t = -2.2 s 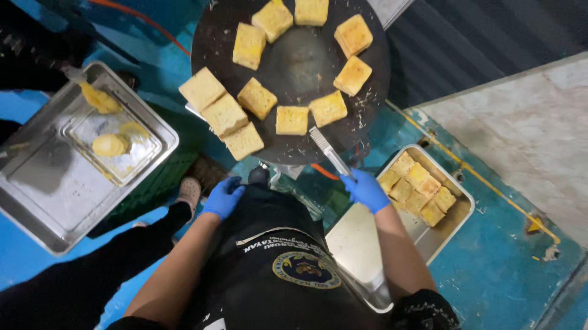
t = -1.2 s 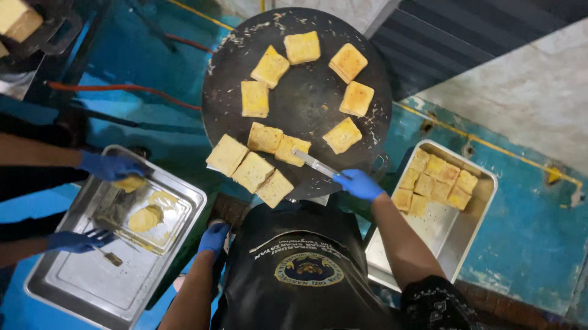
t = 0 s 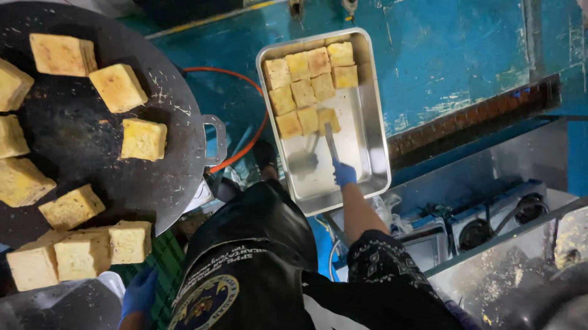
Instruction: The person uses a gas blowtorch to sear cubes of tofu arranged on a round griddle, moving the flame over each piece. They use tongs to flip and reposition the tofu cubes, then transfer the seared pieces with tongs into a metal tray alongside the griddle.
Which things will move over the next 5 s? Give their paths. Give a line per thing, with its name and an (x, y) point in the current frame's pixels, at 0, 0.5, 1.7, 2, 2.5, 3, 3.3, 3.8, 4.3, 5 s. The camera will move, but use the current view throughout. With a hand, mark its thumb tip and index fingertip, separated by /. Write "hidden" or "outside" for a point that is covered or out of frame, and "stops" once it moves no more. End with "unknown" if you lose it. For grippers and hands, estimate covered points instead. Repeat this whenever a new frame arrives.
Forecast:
metal tongs: (332, 147) (337, 145) (187, 142) (176, 149) (285, 146) (359, 154) (359, 125) (359, 130) (312, 133) (148, 69)
seared tofu cube: (143, 139) (143, 139) (144, 129) (138, 129) (267, 108) (358, 124) (350, 100) stops
left hand: (161, 260)/(156, 257) (170, 253)/(165, 250) (143, 271)/(148, 270) (153, 271)/(161, 268) (177, 263)/(178, 255) (177, 253)/(174, 243) (172, 268)/(165, 258) (181, 267)/(174, 262) (177, 263)/(178, 261) (170, 282)/(172, 281)
right hand: (327, 147)/(325, 156) (330, 145)/(330, 152) (199, 151)/(214, 151) (189, 161)/(202, 163) (289, 167)/(293, 159) (353, 154)/(351, 160) (348, 128)/(351, 137) (349, 129)/(348, 141) (313, 147)/(319, 145) (157, 78)/(183, 75)

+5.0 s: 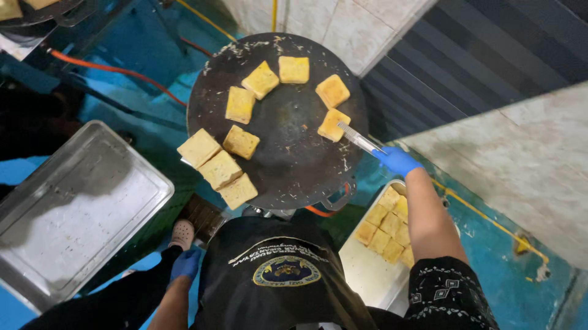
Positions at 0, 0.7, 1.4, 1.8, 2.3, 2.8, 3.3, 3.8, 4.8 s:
metal tongs: (361, 140) (368, 190) (366, 285) (370, 290) (362, 278) (367, 268) (356, 286) (373, 249) (265, 158)
seared tofu cube: (334, 125) (352, 158) (354, 260) (355, 260) (353, 254) stops
left hand: (206, 239)/(199, 239) (221, 228)/(218, 229) (217, 232)/(212, 229) (218, 236)/(212, 233) (222, 237)/(217, 237) (223, 238)/(218, 235) (225, 240)/(219, 238) (225, 236)/(220, 239) (212, 222)/(213, 219)
right hand: (363, 149)/(368, 158) (370, 204)/(365, 203) (366, 292)/(368, 294) (369, 296)/(371, 301) (363, 288)/(367, 290) (370, 279)/(377, 273) (356, 296)/(363, 296) (377, 262)/(379, 269) (271, 169)/(273, 171)

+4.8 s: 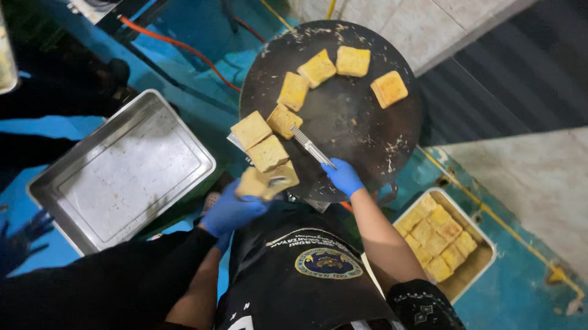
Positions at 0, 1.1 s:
metal tongs: (312, 148) (362, 209)
seared tofu cube: (284, 121) (349, 182)
left hand: (253, 203)/(252, 200) (320, 202)/(318, 194)
right hand: (317, 160)/(318, 162) (367, 224)/(366, 231)

